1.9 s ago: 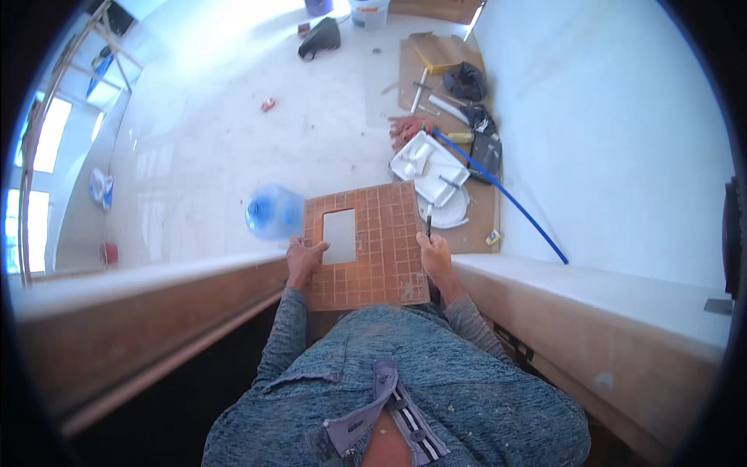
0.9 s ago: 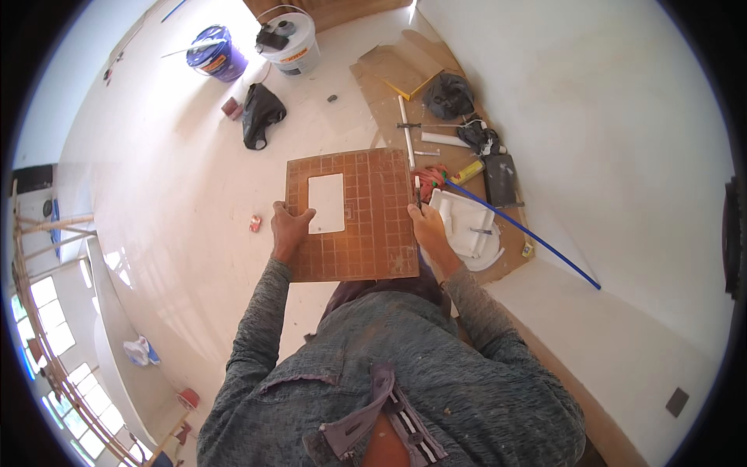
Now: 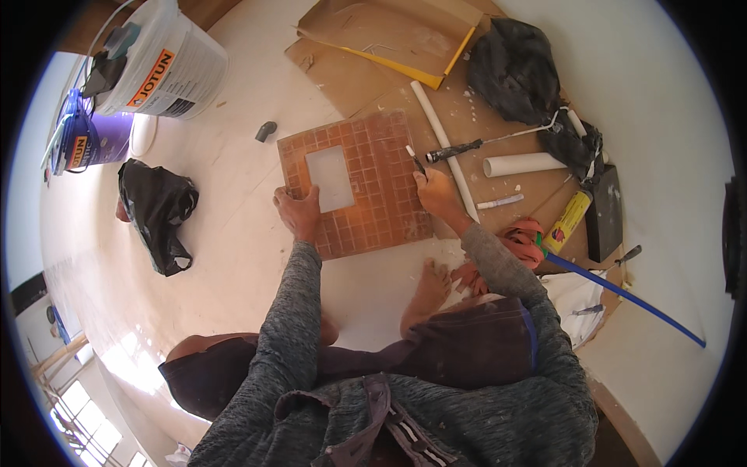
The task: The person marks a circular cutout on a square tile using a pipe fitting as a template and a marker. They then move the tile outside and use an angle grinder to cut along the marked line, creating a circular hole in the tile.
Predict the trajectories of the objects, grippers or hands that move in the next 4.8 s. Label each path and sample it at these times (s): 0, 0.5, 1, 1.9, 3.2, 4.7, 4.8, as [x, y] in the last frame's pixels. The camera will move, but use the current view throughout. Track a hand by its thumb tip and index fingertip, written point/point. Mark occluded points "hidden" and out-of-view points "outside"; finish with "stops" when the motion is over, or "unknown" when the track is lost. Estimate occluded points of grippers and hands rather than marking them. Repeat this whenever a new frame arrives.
thin black pen with white tip: [418, 165] [427, 171] [460, 167] stops
white paint marker: [501, 202] [501, 202] [501, 202] [501, 202] [497, 207] [462, 179] [458, 184]
short gray straight pipe fitting: hidden hidden hidden [533, 78] [395, 157] [404, 154] [404, 154]
left hand: [314, 188]/[286, 189] [321, 196]/[293, 196] [319, 195]/[287, 197] [409, 178]/[397, 155] [399, 164]/[393, 146] [443, 184]/[438, 161] [442, 179]/[438, 155]
right hand: [417, 171]/[421, 181] [416, 180]/[420, 185] [466, 151]/[465, 147] [527, 78]/[533, 70] [507, 211]/[510, 197] [460, 181]/[454, 173] [457, 183]/[450, 177]

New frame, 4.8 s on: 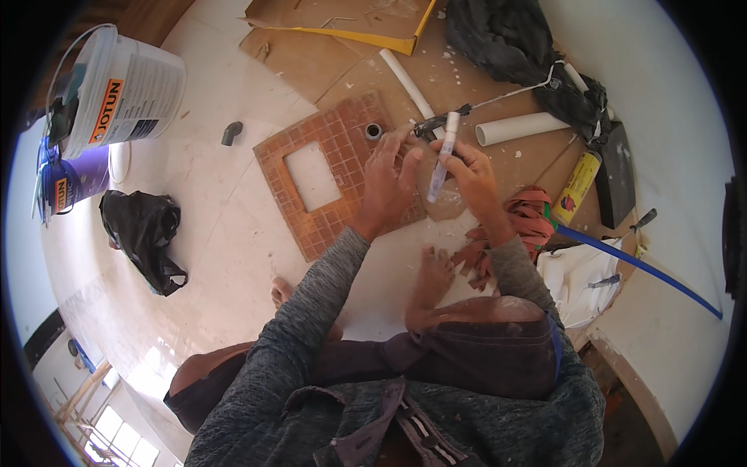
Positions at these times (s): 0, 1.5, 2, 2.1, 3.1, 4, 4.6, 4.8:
white paint marker: [444, 158] [396, 146] [392, 146] [392, 147] [388, 151] [391, 158] [379, 166] [371, 163]
left hand: [423, 154]/[414, 128] [375, 132]/[367, 127] [375, 132]/[369, 129] [375, 132]/[369, 129] [377, 130]/[370, 132] [378, 130]/[369, 130] [377, 129]/[355, 126] [375, 128]/[352, 127]
right hand: [442, 156]/[434, 151] [400, 155]/[405, 149] [397, 155]/[404, 154] [396, 156]/[404, 155] [393, 157]/[398, 154] [396, 163]/[398, 153] [379, 176]/[371, 162] [374, 176]/[363, 161]

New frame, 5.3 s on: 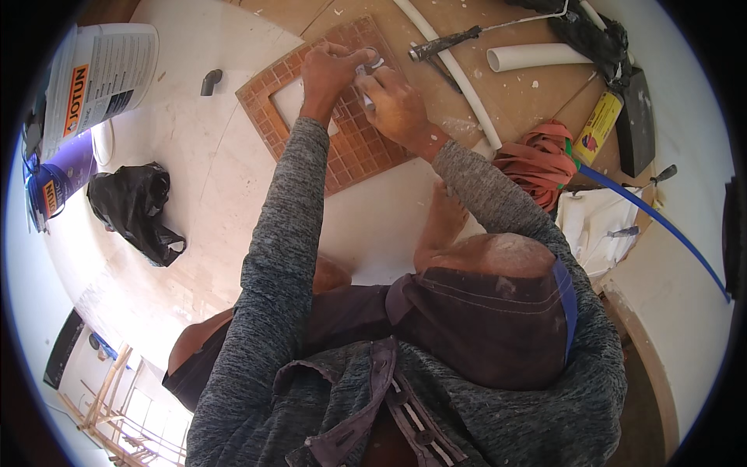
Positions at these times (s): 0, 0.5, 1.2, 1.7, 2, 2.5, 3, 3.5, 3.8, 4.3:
white paint marker: [365, 91] [379, 90] [418, 11] [370, 22] [365, 29] [361, 32] [362, 27] [379, 13] [409, 8] [430, 32]
left hand: [372, 55]/[346, 59] [373, 54]/[344, 56] [379, 58]/[343, 62] [385, 63]/[352, 67] [385, 62]/[353, 65] [385, 63]/[353, 65] [385, 63]/[354, 65] [382, 63]/[352, 65] [371, 60]/[349, 67] [351, 45]/[352, 40]
right hand: [368, 100]/[358, 84] [376, 102]/[371, 86] [417, 10]/[412, 8] [364, 18]/[368, 23] [360, 27]/[363, 30] [356, 32]/[359, 34] [359, 25]/[361, 26] [374, 10]/[376, 13] [407, 2]/[405, 5] [432, 28]/[425, 23]

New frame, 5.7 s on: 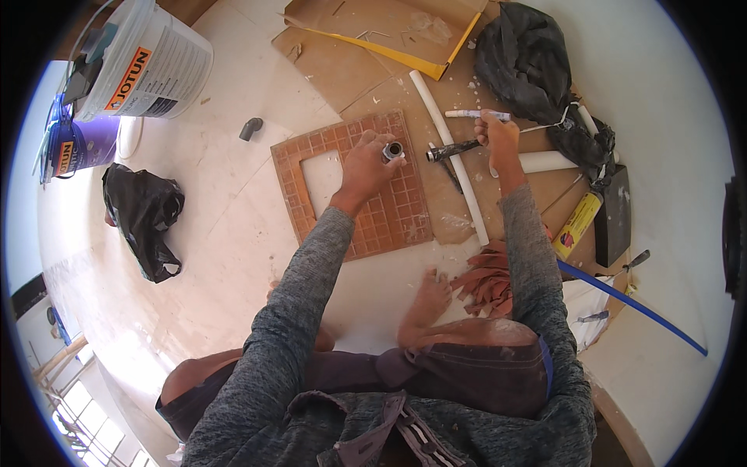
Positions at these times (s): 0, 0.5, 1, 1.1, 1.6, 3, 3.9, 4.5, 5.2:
short gray straight pipe fitting: [392, 152] [359, 99] [362, 93] [362, 93] [362, 93] hidden hidden hidden hidden
left hand: [402, 158]/[391, 138] [371, 105]/[359, 97] [345, 107]/[325, 92] [321, 127]/[292, 122] [307, 187]/[280, 193] unknown
right hand: [483, 112]/[481, 114] [491, 131]/[488, 132] [419, 202]/[428, 189] [417, 201]/[427, 189] [414, 193]/[422, 190] unknown

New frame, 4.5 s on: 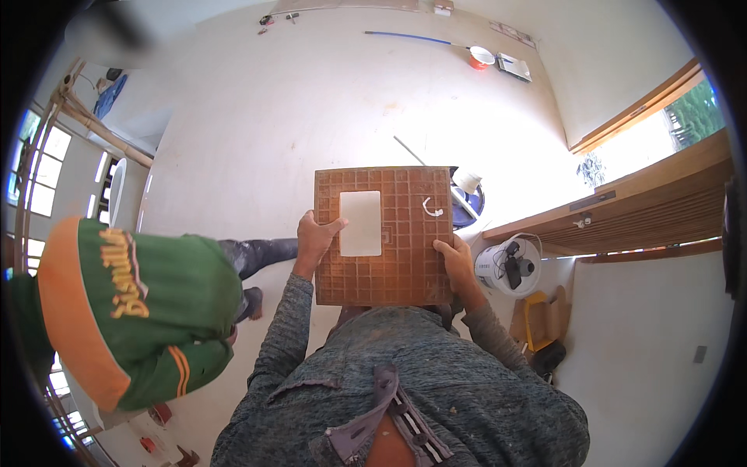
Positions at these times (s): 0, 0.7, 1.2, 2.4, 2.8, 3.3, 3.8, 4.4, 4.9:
brown square tile with rectangular cutout: [384, 236] [345, 87] [389, 36] [580, 87] [624, 126] [655, 160] [678, 172] [689, 176] [693, 171]
left hand: [343, 220]/[327, 216] [317, 85]/[311, 82] [376, 31]/[375, 30] [570, 85]/[566, 83] [610, 120]/[608, 117] [645, 156]/[643, 152] [666, 164]/[663, 160] [677, 167]/[674, 163] [682, 162]/[679, 158]
right hand: [437, 241]/[432, 235] [376, 99]/[378, 105] [406, 61]/[406, 65] [570, 118]/[569, 121] [615, 155]/[613, 157] [642, 185]/[641, 187] [669, 194]/[668, 194] [682, 193]/[680, 192] [686, 187]/[685, 186]

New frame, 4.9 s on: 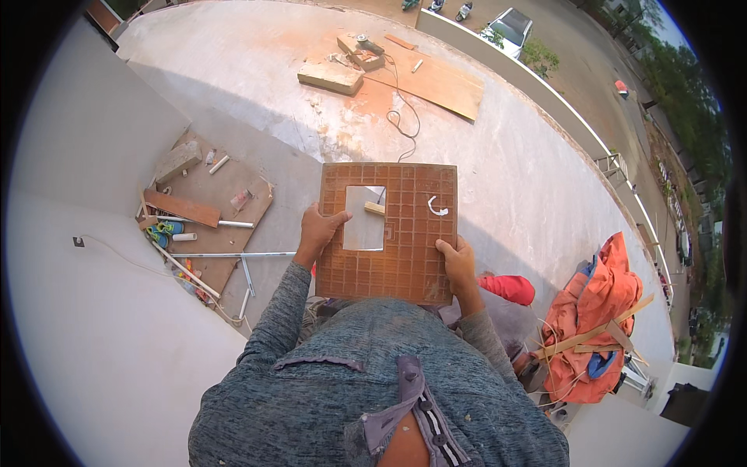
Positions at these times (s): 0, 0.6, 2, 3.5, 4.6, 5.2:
brown square tile with rectangular cutout: [388, 232] [335, 67] stops
left hand: [348, 216]/[335, 210] [311, 90]/[302, 95] [321, 88]/[307, 94] [368, 52]/[372, 55] [370, 60]/[372, 60] [370, 62]/[372, 62]
right hand: [438, 243]/[434, 236] [380, 90]/[379, 92] [351, 78]/[354, 77] [369, 41]/[363, 46] stops

